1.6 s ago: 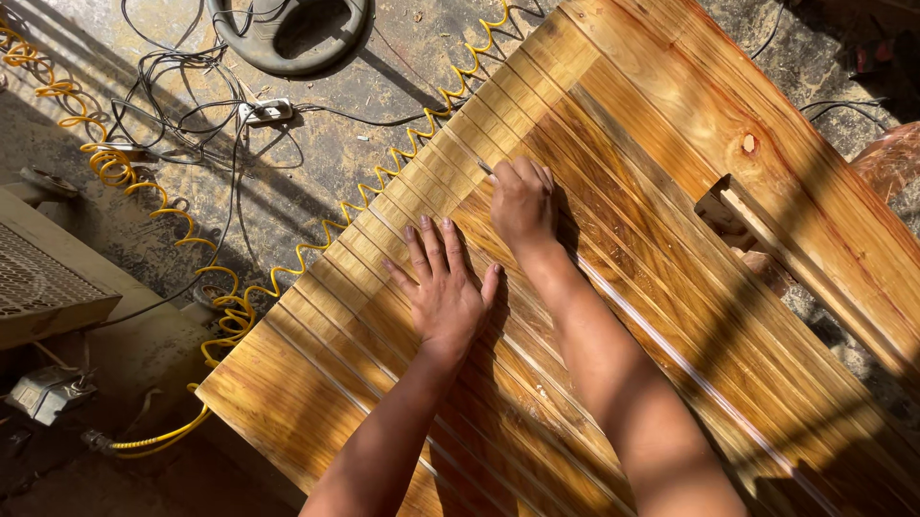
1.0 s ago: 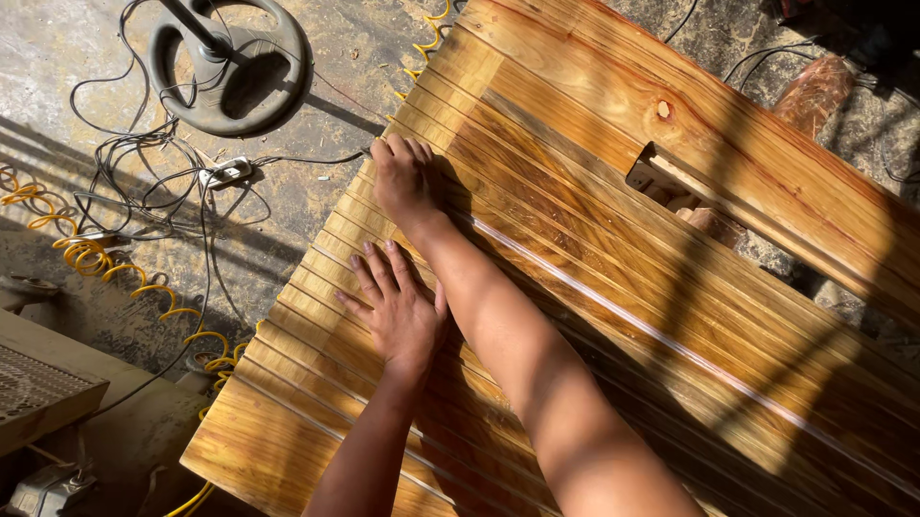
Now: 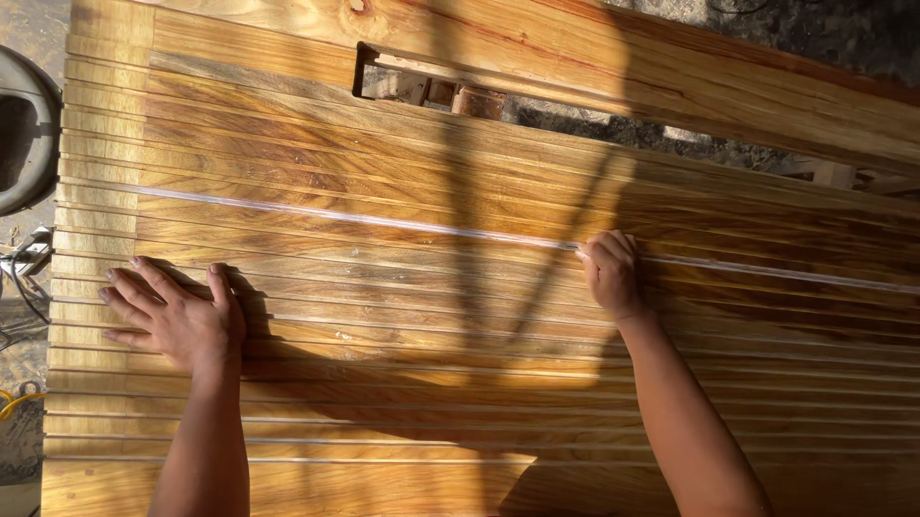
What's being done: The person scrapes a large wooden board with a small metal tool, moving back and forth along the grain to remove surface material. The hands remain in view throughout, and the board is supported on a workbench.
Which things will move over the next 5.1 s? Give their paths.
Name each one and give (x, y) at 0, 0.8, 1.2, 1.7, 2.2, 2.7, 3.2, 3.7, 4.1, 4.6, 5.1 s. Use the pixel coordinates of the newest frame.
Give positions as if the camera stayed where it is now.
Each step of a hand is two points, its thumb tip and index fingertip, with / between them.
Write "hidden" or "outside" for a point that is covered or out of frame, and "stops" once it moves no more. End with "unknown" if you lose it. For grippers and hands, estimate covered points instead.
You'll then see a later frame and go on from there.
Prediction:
small flat metal scraper: (574, 247) (215, 173) (331, 197) (247, 176) (195, 173) (238, 162) (417, 194) (521, 206) (732, 342) (891, 453) (792, 415)
left hand: (215, 268)/(129, 262) (241, 275)/(153, 268) (226, 267)/(137, 259) (229, 261)/(141, 251) (231, 265)/(141, 255) (237, 264)/(149, 256) (249, 261)/(165, 252) (248, 263)/(167, 256) (465, 305)/(432, 272) (896, 403)/(854, 422) (769, 405)/(758, 415)
right hand: (584, 247)/(584, 249) (254, 182)/(250, 193) (338, 198)/(340, 200) (258, 178)/(263, 184) (202, 164)/(207, 172) (267, 171)/(272, 182) (424, 200)/(426, 205) (538, 214)/(535, 216) (752, 317)/(743, 327) (909, 410)/(893, 418) (846, 440)/(829, 423)

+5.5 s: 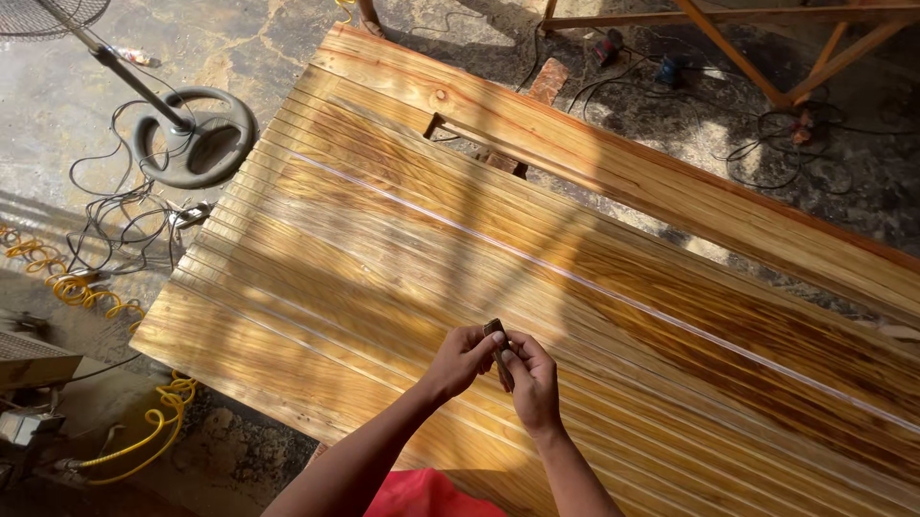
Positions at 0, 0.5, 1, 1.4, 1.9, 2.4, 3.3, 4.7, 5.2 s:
small flat metal scraper: (500, 353) (396, 216) (368, 191) (363, 190) (336, 171) (266, 121) (444, 207) (270, 118) (554, 231)
left hand: (499, 333)/(498, 352) (323, 214)/(302, 196) (313, 215)/(284, 194) (307, 214)/(279, 192) (314, 212)/(284, 190) (318, 215)/(288, 193) (319, 213)/(289, 191) (331, 222)/(299, 196) (356, 215)/(325, 190)
right hand: (506, 347)/(495, 339) (401, 222)/(398, 213) (381, 196)/(367, 184) (374, 189)/(359, 181) (346, 173)/(333, 164) (283, 124)/(268, 118) (449, 202)/(441, 195) (296, 133)/(285, 126) (559, 230)/(551, 222)

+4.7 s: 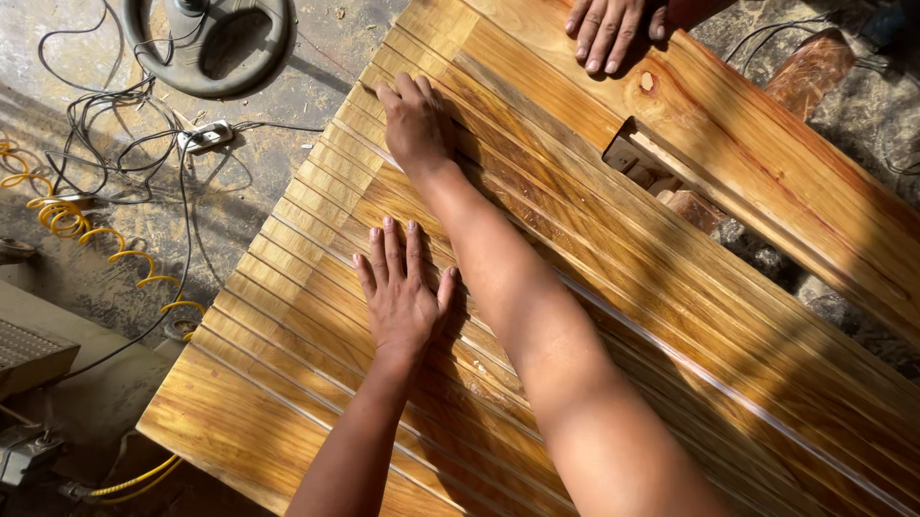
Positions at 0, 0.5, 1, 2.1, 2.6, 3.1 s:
small flat metal scraper: (371, 92) (793, 328) outside (907, 381) (907, 391) outside
left hand: (454, 270)/(411, 225) (492, 264)/(448, 219) (514, 265)/(470, 218) (509, 260)/(467, 213) (526, 265)/(482, 215) (536, 276)/(489, 230)
right hand: (406, 118)/(390, 105) (801, 327)/(792, 314) outside/(919, 393) (902, 364)/(890, 357) outside outside

